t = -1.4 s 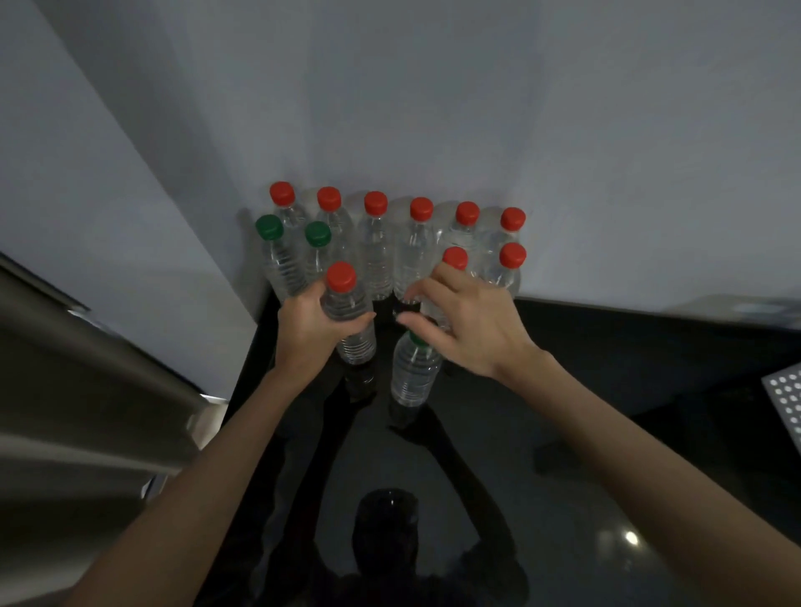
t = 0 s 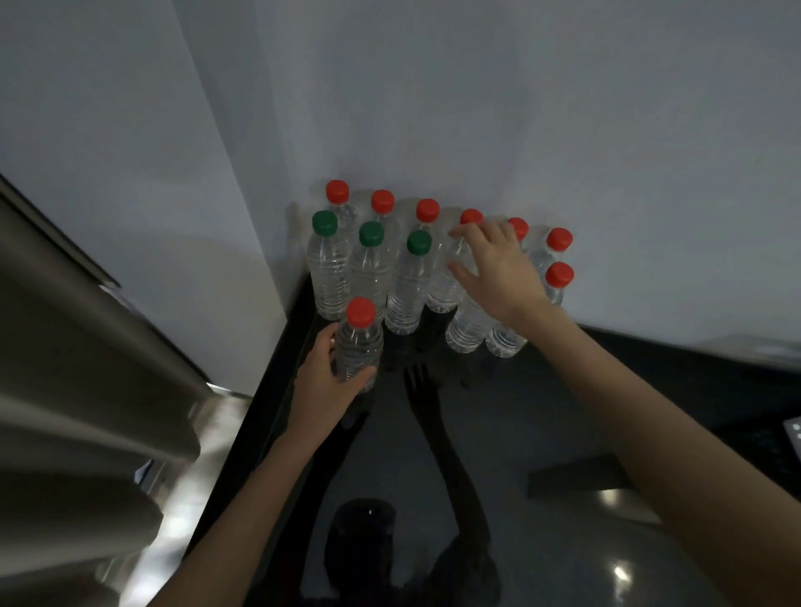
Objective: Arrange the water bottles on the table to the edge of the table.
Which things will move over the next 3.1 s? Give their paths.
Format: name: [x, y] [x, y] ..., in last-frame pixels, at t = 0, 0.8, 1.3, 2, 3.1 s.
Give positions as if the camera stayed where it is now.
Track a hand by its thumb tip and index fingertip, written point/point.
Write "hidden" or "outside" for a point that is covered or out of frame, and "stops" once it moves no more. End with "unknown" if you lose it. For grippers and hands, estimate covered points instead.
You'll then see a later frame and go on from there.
clear water bottle with red cap: [358, 350] [439, 316] [437, 319] [450, 295] [449, 295]
clear water bottle with red cap: [473, 318] [488, 306] [489, 307] [489, 307] [503, 298]
left hand: [376, 369]/[353, 321] [456, 338]/[436, 301] [433, 342]/[406, 312] [445, 335]/[443, 323] [486, 315]/[488, 318]
right hand: [452, 265]/[456, 236] [491, 278]/[514, 272] [449, 292]/[448, 262] [461, 266]/[467, 243] [548, 293]/[551, 266]

